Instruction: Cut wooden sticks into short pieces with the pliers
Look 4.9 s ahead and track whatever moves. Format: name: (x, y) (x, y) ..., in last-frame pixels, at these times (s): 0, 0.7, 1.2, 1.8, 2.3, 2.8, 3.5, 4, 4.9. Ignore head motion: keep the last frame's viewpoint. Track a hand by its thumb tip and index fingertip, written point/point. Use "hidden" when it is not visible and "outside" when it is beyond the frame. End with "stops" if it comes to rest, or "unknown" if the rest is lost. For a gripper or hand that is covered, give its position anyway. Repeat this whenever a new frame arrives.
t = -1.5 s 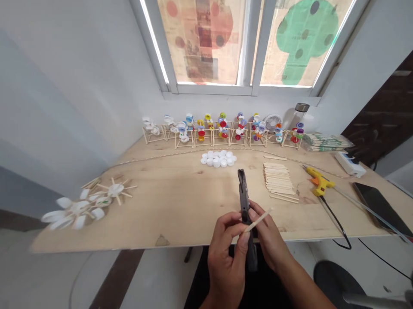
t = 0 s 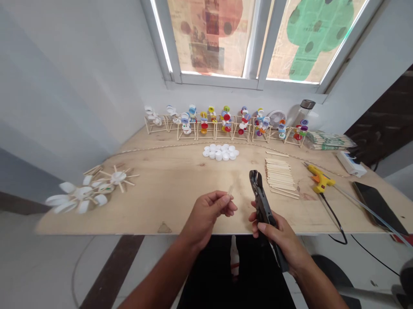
black cutting pliers: (266, 215) (262, 222) stops
thin wooden stick: (230, 192) (240, 188) (245, 192) stops
left hand: (233, 197)/(234, 203) (235, 197)/(235, 202) (241, 199)/(239, 205) (244, 200)/(240, 203) (243, 199)/(239, 202) (243, 200)/(240, 203) (244, 199)/(240, 202) (243, 200)/(240, 202) (240, 201)/(239, 203)
right hand: (256, 222)/(252, 205) (254, 235)/(247, 215) (255, 237)/(249, 224) (254, 235)/(249, 222) (254, 232)/(248, 218) (255, 230)/(248, 221) stops

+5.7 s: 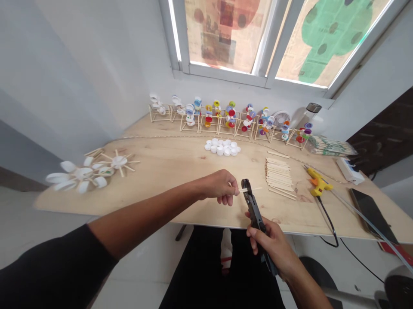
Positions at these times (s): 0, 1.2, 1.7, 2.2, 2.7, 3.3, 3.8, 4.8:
black cutting pliers: (257, 221) (255, 212) (253, 197) (252, 197) (252, 193) (254, 193) (251, 194) (247, 204)
thin wooden stick: (247, 190) (247, 185) (246, 176) (246, 174) (245, 171) (244, 171) (247, 174) (246, 184)
left hand: (239, 195)/(236, 197) (240, 190)/(237, 193) (240, 179)/(237, 185) (238, 175)/(237, 183) (238, 173)/(239, 178) (228, 168)/(229, 171) (241, 179)/(240, 179) (238, 187)/(239, 190)
right hand: (249, 226)/(243, 219) (248, 222)/(246, 214) (249, 211)/(245, 204) (247, 209)/(244, 204) (247, 206)/(245, 202) (246, 203)/(245, 200) (247, 208)/(244, 203) (247, 220)/(244, 208)

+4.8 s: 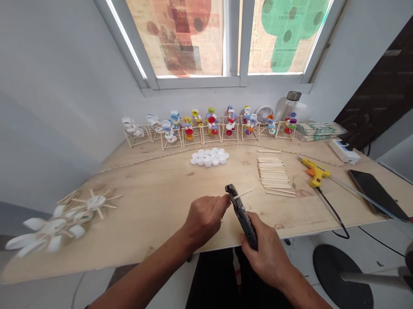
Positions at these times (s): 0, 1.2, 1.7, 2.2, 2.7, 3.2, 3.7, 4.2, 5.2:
black cutting pliers: (243, 218) (242, 227) (239, 217) (238, 212) (240, 221) (239, 221) (239, 220) (239, 220) (239, 217)
thin wooden stick: (236, 197) (233, 208) (230, 198) (231, 192) (231, 201) (230, 201) (231, 199) (233, 201) (232, 197)
left hand: (227, 204)/(230, 206) (225, 214)/(219, 229) (223, 205)/(221, 211) (222, 198)/(222, 204) (224, 206)/(225, 216) (223, 207)/(224, 219) (224, 205)/(220, 216) (221, 207)/(219, 217) (223, 203)/(221, 212)
right hand: (246, 236)/(240, 223) (247, 245)/(240, 232) (244, 234)/(241, 231) (242, 227)/(240, 226) (244, 239)/(240, 234) (243, 240)/(239, 233) (244, 239)/(238, 228) (244, 240)/(238, 226) (243, 234)/(239, 228)

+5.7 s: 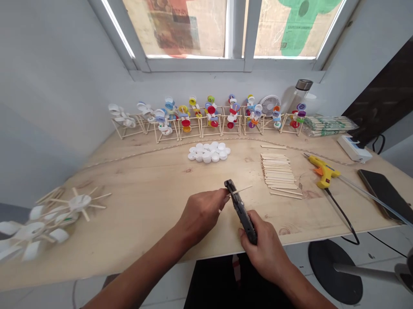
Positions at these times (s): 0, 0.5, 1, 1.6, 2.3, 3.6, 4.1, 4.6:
black cutting pliers: (242, 213) (243, 219) (243, 223) (244, 225) (243, 223) (241, 219) (239, 215) (237, 212)
thin wooden stick: (235, 192) (235, 197) (236, 202) (236, 204) (236, 202) (232, 199) (231, 193) (228, 189)
left hand: (226, 199)/(225, 202) (223, 207)/(228, 204) (224, 212)/(228, 212) (226, 212)/(230, 216) (226, 210)/(229, 216) (226, 206)/(229, 215) (224, 198)/(226, 210) (220, 197)/(222, 201)
right hand: (244, 231)/(243, 230) (245, 241)/(242, 234) (246, 246)/(242, 236) (246, 248)/(241, 236) (245, 242)/(241, 235) (244, 240)/(240, 234) (242, 236)/(240, 230) (241, 232)/(239, 228)

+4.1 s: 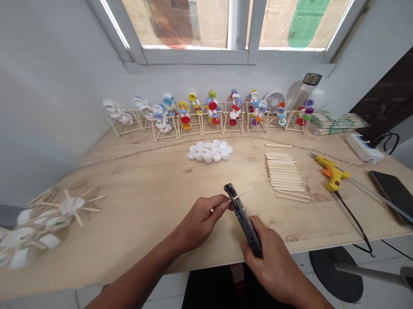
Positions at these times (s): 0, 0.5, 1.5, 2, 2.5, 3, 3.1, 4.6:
left hand: (228, 204)/(230, 217) (223, 202)/(226, 206) (224, 209)/(228, 216) (223, 208)/(226, 214) (223, 203)/(224, 208) (223, 200)/(224, 203) (223, 200)/(223, 205) (226, 216)/(228, 226)
right hand: (247, 245)/(245, 239) (246, 239)/(243, 235) (245, 249)/(241, 242) (244, 246)/(241, 239) (244, 240)/(240, 235) (243, 237)/(241, 233) (243, 238)/(241, 234) (253, 253)/(248, 246)

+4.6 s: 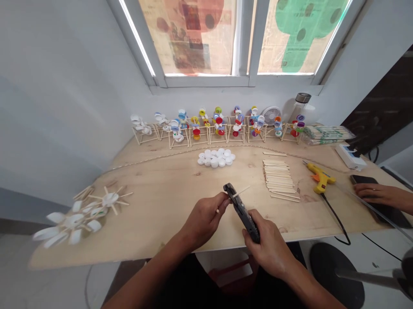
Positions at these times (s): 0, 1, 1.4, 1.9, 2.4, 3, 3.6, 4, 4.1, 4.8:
left hand: (229, 203)/(230, 211) (228, 197)/(229, 197) (231, 205)/(233, 210) (231, 203)/(232, 216) (229, 198)/(230, 205) (230, 198)/(231, 209) (228, 195)/(228, 202) stops
right hand: (248, 233)/(244, 228) (244, 228)/(240, 220) (249, 239)/(244, 228) (250, 238)/(244, 227) (246, 230)/(242, 223) (246, 232)/(242, 224) (244, 227)/(241, 223) (242, 229)/(239, 222) (243, 230)/(239, 223) (241, 227)/(238, 222)

